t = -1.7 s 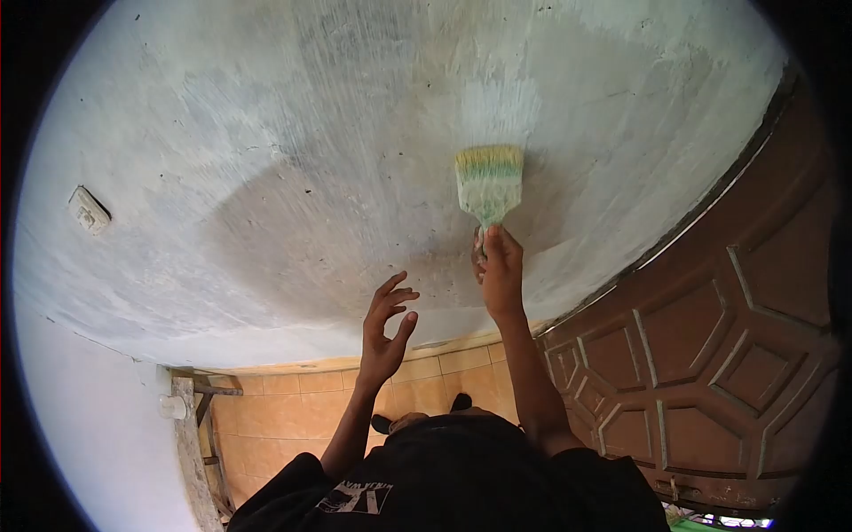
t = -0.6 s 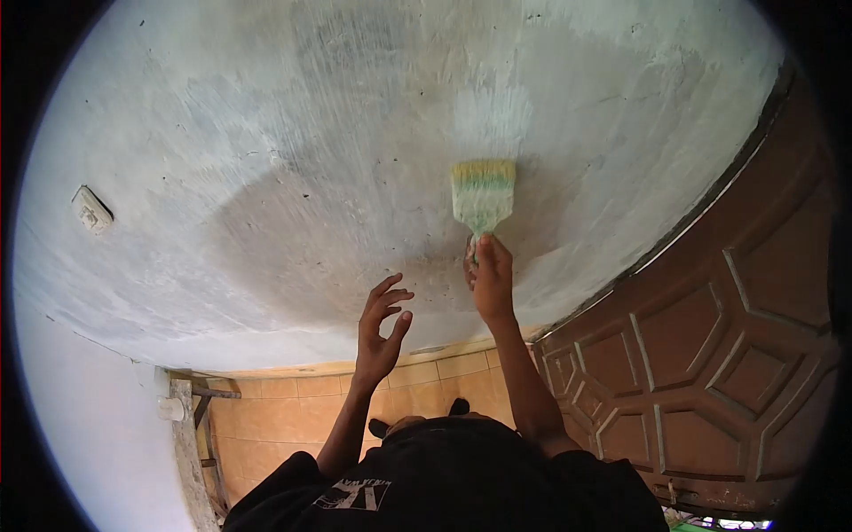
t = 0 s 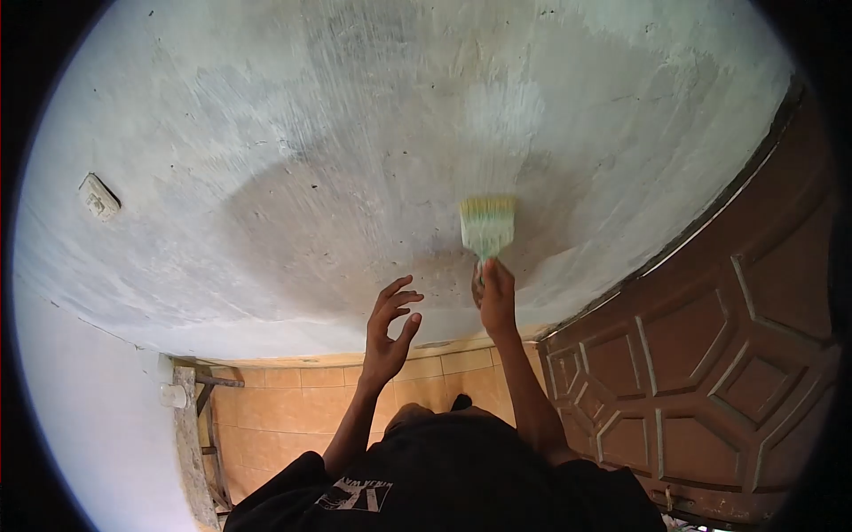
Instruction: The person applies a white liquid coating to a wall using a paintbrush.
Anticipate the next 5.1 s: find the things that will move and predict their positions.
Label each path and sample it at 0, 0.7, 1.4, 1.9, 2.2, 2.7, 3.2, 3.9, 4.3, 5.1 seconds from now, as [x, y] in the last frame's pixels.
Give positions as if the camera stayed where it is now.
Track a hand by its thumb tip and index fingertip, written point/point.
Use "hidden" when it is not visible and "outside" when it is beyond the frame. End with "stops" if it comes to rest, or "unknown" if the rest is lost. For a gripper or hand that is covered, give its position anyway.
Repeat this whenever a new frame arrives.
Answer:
wide green paintbrush: [487, 233] [485, 260] [483, 279] [478, 274] [497, 284] [488, 261] [479, 252] [474, 275] [473, 252] [469, 302]
left hand: [418, 315]/[420, 298] [407, 324]/[409, 307] [416, 329]/[418, 312] [412, 333]/[415, 316] [416, 337]/[419, 321] [412, 335]/[413, 319] [413, 337]/[414, 323] [415, 329]/[417, 314] [412, 326]/[413, 312] [406, 324]/[407, 312]
right hand: [491, 259]/[478, 279] [492, 277]/[479, 301] [487, 292]/[480, 313] [484, 290]/[476, 308] [495, 310]/[485, 315] [481, 283]/[477, 293] [474, 279]/[472, 294] [470, 293]/[466, 306] [466, 275]/[463, 289] [466, 317]/[465, 329]

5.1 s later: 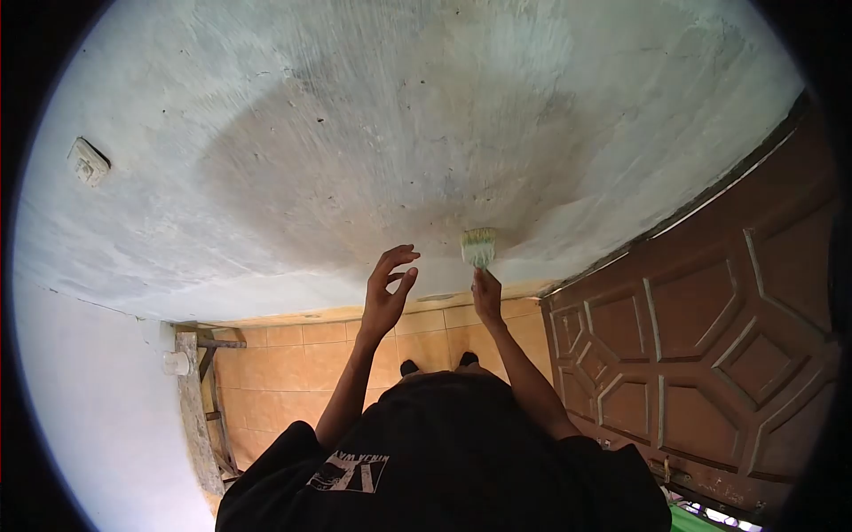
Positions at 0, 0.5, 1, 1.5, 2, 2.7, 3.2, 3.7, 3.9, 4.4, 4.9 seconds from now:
wide green paintbrush: [478, 251] [468, 260] [459, 254] [454, 252] [450, 254] [464, 265] [476, 259] [483, 250] [488, 209] [479, 248] [488, 255]
left hand: [415, 270]/[417, 257] [412, 279]/[414, 265] [411, 278]/[413, 264] [418, 282]/[418, 267] [417, 282]/[417, 268] [417, 287]/[418, 275] [418, 284]/[419, 272] [425, 280]/[426, 268] [425, 281]/[426, 269] unknown
right hand: [475, 266]/[474, 279] [466, 273]/[465, 287] [456, 267]/[453, 283] [452, 266]/[452, 279] [445, 268]/[445, 281] [462, 278]/[464, 294] [472, 273]/[472, 287] [480, 263]/[477, 279] [483, 234]/[480, 252] [475, 264]/[473, 279] [482, 271]/[479, 287]

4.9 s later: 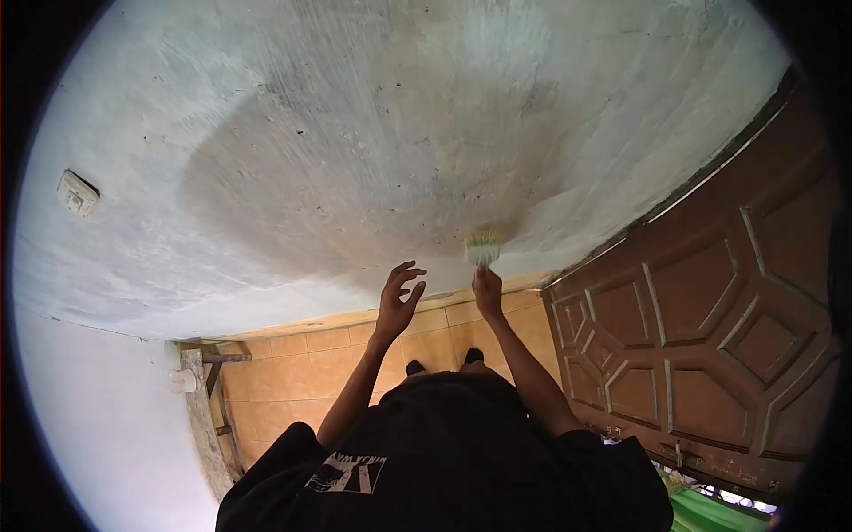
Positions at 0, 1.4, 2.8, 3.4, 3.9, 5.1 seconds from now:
wide green paintbrush: [483, 251] [471, 259] [473, 269] [479, 234] [470, 271] [470, 252]
left hand: [423, 285]/[423, 273] [431, 295]/[432, 284] [434, 293]/[435, 282] [438, 284]/[437, 274] [433, 295]/[433, 287] [441, 283]/[437, 272]

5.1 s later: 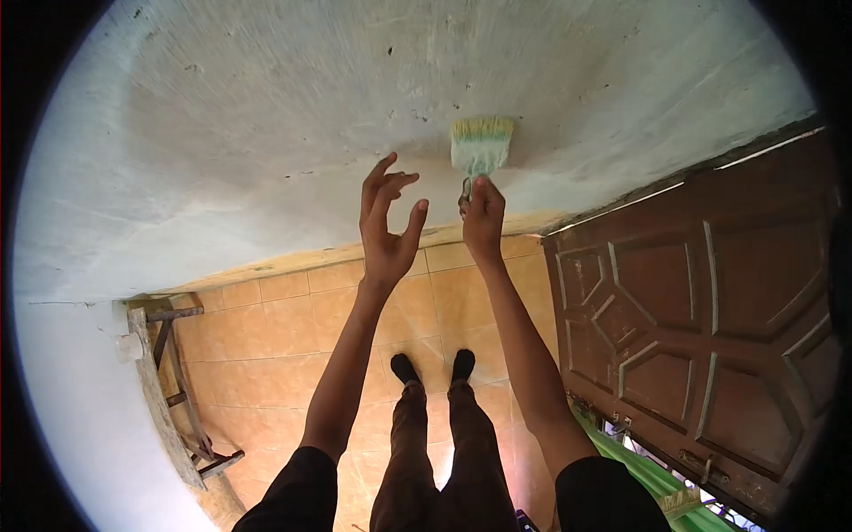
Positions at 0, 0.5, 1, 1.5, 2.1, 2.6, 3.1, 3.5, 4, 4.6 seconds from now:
wide green paintbrush: [479, 154] [472, 140] [477, 140] [463, 181] [470, 154] [471, 147] [468, 170] [467, 159] [467, 34] [473, 27]
left hand: [423, 201]/[416, 178] [427, 196]/[424, 173] [429, 193]/[425, 174] [417, 192]/[413, 177] [403, 173]/[397, 160] [400, 161]/[394, 149] [402, 164]/[398, 150] [418, 171]/[412, 156] [398, 157]/[388, 140] [379, 158]/[365, 132]
right hand: [478, 183]/[468, 204] [478, 167]/[470, 191] [479, 168]/[472, 193] [466, 206]/[458, 229] [475, 183]/[470, 213] [473, 171]/[469, 205] [471, 189]/[465, 222] [472, 181]/[471, 209] [475, 87]/[463, 131] [475, 73]/[468, 121]

